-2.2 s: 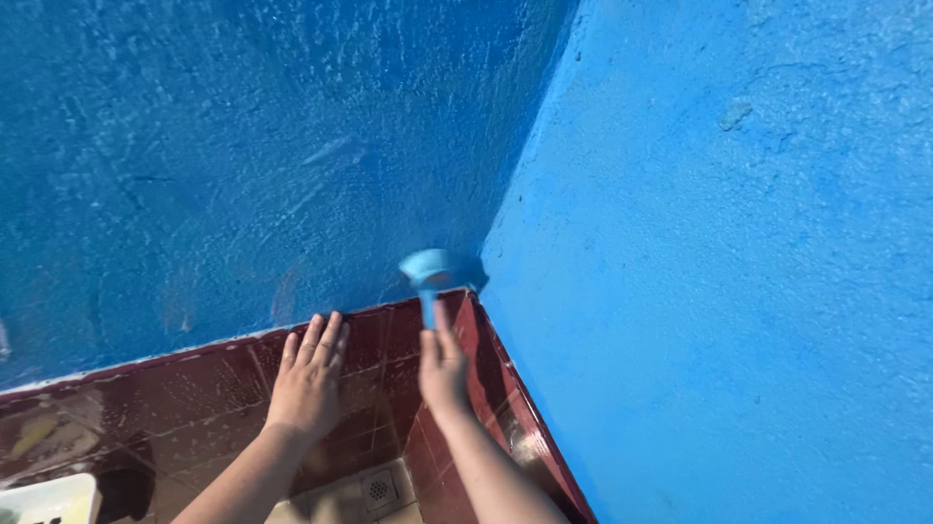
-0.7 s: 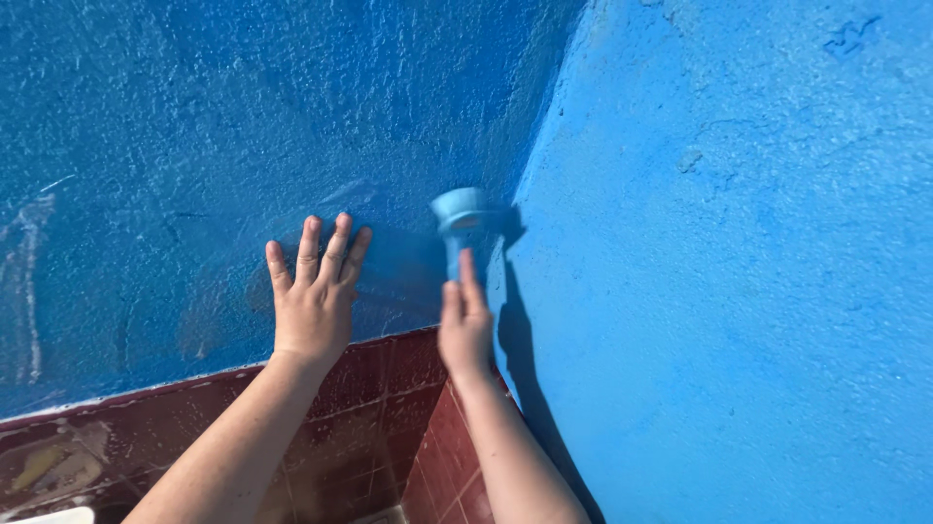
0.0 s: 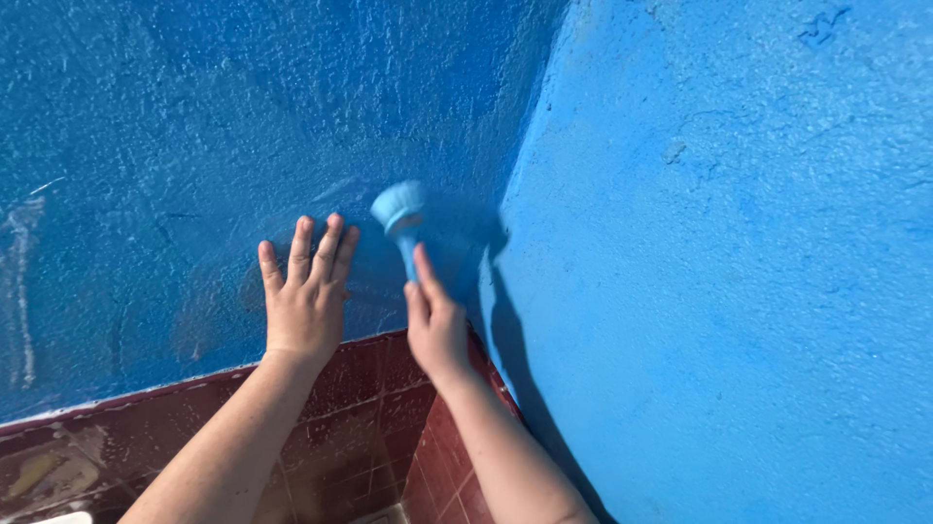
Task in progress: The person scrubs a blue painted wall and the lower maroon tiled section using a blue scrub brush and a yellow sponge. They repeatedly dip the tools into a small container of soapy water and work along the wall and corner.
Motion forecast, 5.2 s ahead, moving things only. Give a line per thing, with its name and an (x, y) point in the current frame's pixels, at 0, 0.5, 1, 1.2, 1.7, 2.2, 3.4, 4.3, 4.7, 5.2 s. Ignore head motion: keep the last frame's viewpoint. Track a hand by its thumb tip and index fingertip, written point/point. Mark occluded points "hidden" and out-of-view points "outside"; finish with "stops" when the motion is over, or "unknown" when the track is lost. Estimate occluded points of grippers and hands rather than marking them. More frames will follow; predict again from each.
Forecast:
light blue scrub brush: (405, 230) (460, 173) (476, 183) (406, 201) (440, 142) (493, 150) (428, 94) (191, 106) (331, 169) (230, 264)
left hand: (341, 291)/(351, 230) (324, 289)/(350, 225) (311, 214)/(358, 138) (307, 207)/(348, 129) (296, 210)/(334, 129) (292, 215)/(332, 132) (245, 244)/(233, 126) (199, 249)/(153, 136) (78, 285)/(20, 175) (70, 302)/(28, 206)
right hand: (415, 284)/(422, 247) (448, 241)/(456, 203) (461, 239)/(467, 202) (414, 268)/(412, 222) (429, 211)/(439, 163) (470, 205)/(482, 157) (428, 164)/(432, 107) (222, 194)/(200, 129) (328, 231)/(334, 178) (242, 316)/(235, 266)

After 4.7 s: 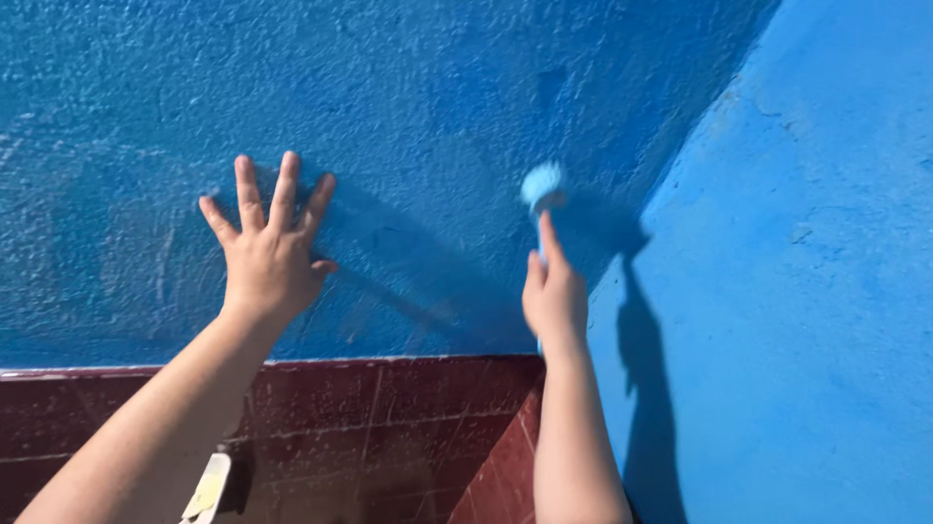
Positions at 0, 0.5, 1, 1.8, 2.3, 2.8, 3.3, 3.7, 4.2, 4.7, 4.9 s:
light blue scrub brush: (547, 204) (439, 270) (370, 314) (375, 301) (337, 339) (288, 250) (414, 242) (378, 356) (315, 370) (404, 361) (288, 384)
left hand: (332, 272)/(329, 181) (320, 284)/(325, 205) (320, 300)/(325, 235) (288, 333)/(297, 276) (275, 353)/(277, 292) (266, 369)/(272, 310) (250, 394)/(257, 332) (250, 408)/(257, 345) (240, 417)/(249, 355) (223, 416)/(221, 365) (212, 419)/(211, 368)
right hand: (533, 254)/(546, 211) (442, 316)/(444, 272) (386, 355)/(381, 323) (380, 341)/(381, 306) (345, 370)/(338, 338) (300, 300)/(295, 267) (405, 291)/(413, 257) (389, 393)/(378, 362) (323, 412)/(314, 378) (396, 398)/(397, 364) (300, 427)/(293, 393)

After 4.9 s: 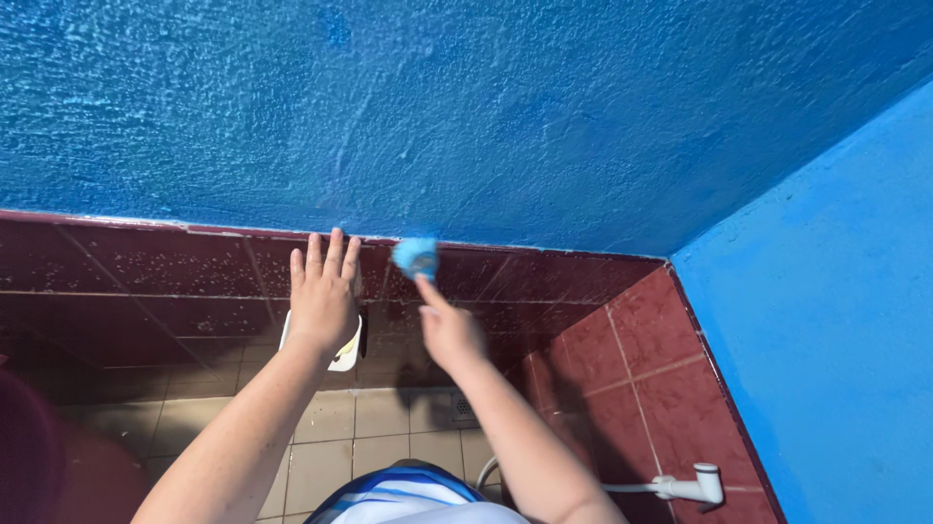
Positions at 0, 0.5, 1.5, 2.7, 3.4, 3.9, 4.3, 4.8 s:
light blue scrub brush: (420, 268) (588, 283) (436, 261) (337, 281) (207, 249) (264, 238) (490, 166) (440, 184)
left hand: (349, 284)/(353, 235) (346, 294)/(346, 240) (387, 302)/(399, 244) (154, 302)/(152, 232) (127, 311)/(90, 245) (196, 298)/(196, 233) (236, 309)/(232, 241) (229, 257)/(193, 170)
right hand: (427, 312)/(423, 278) (576, 309)/(585, 283) (460, 295)/(444, 267) (353, 317)/(345, 285) (226, 295)/(220, 255) (279, 283)/(276, 248) (454, 212)/(486, 179) (425, 232)/(448, 195)

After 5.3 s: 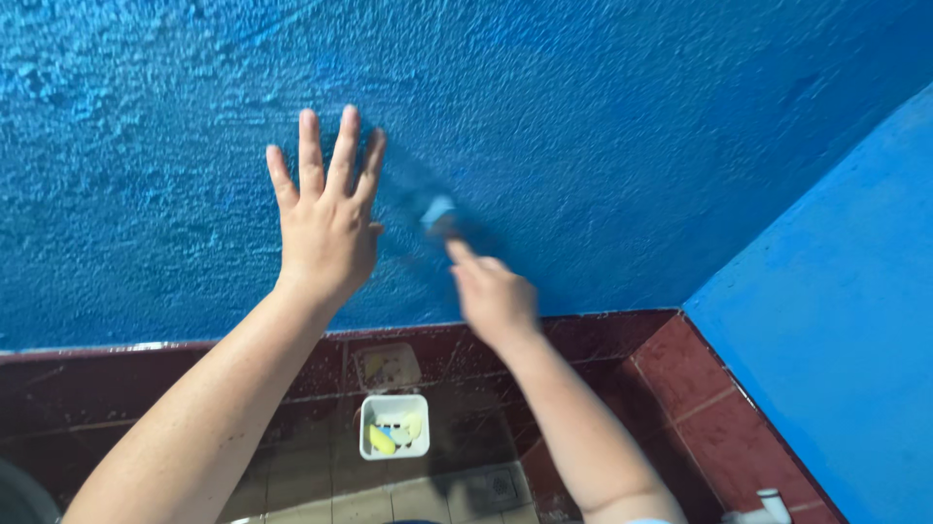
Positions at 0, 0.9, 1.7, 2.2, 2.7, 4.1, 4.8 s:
light blue scrub brush: (445, 229) (644, 43) (538, 29) outside outside outside outside
left hand: (379, 230)/(378, 134) (395, 199)/(382, 87) (391, 197)/(382, 87) (393, 201)/(380, 89) (365, 180)/(351, 43) (358, 65)/outside (305, 99)/outside
right hand: (459, 268)/(453, 243) (630, 104)/(643, 52) (537, 120)/(546, 53) (526, 68)/outside (626, 52)/outside outside (285, 28)/outside

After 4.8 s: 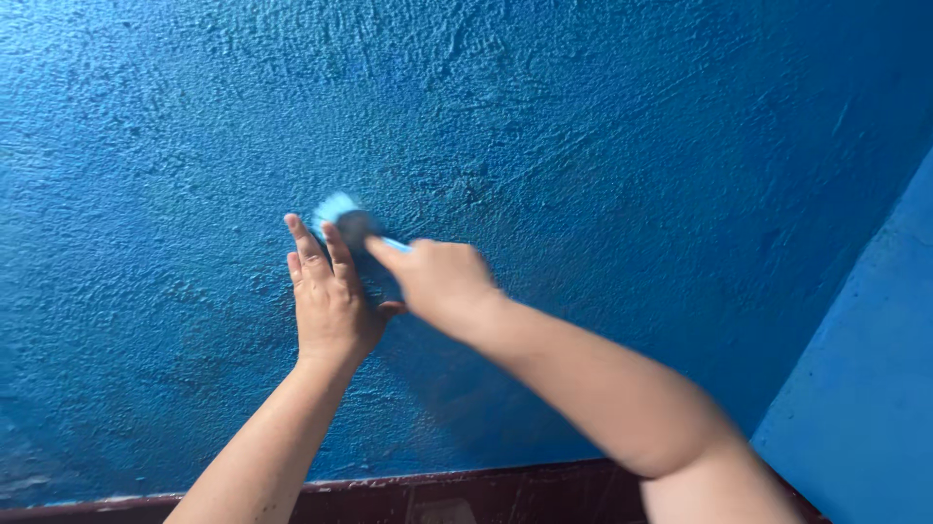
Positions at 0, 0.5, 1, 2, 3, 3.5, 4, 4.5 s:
light blue scrub brush: (354, 229) (299, 175) (488, 158) (681, 223) (617, 406) (692, 359) (650, 465) (512, 516)
left hand: (408, 308)/(322, 218) (410, 313)/(315, 233) (412, 337)/(333, 248) (535, 384)/(545, 305) (534, 464)/(542, 407) (525, 497)/(525, 436) outside/(496, 484) outside/(482, 497)
right hand: (402, 271)/(377, 237) (346, 213)/(332, 199) (502, 193)/(500, 192) (702, 256)/(691, 247) (632, 440)/(621, 415) (687, 393)/(692, 364) (671, 499)/(656, 473) outside

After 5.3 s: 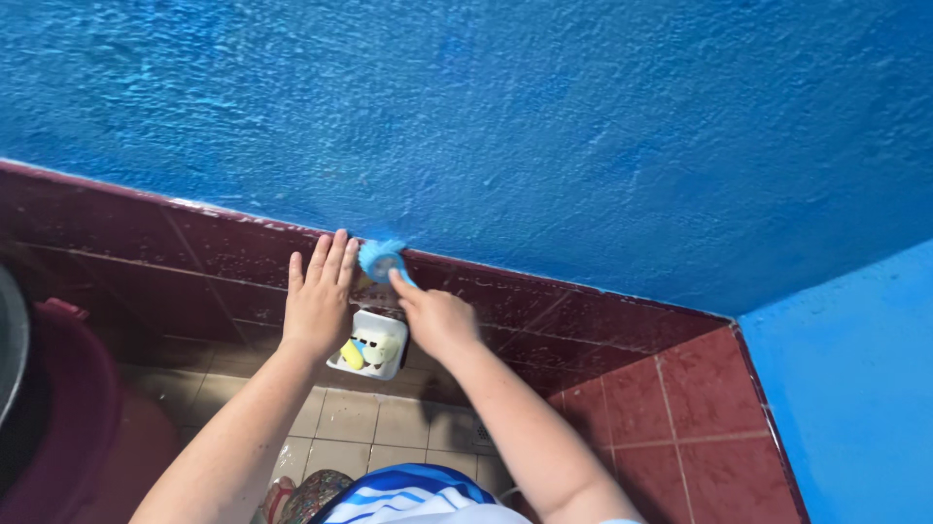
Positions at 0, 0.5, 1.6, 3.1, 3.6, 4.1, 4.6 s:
light blue scrub brush: (388, 266) (449, 275) (171, 236) (317, 263) (261, 262) (426, 295) (388, 293)
left hand: (338, 297)/(351, 239) (321, 297)/(326, 235) (163, 308)/(129, 236) (108, 308)/(82, 244) (229, 327)/(215, 262) (312, 337)/(298, 277) (324, 358)/(305, 297)
right hand: (404, 304)/(391, 277) (451, 315)/(452, 286) (182, 280)/(173, 248) (310, 301)/(322, 273) (271, 303)/(268, 274) (424, 326)/(427, 302) (392, 326)/(388, 302)

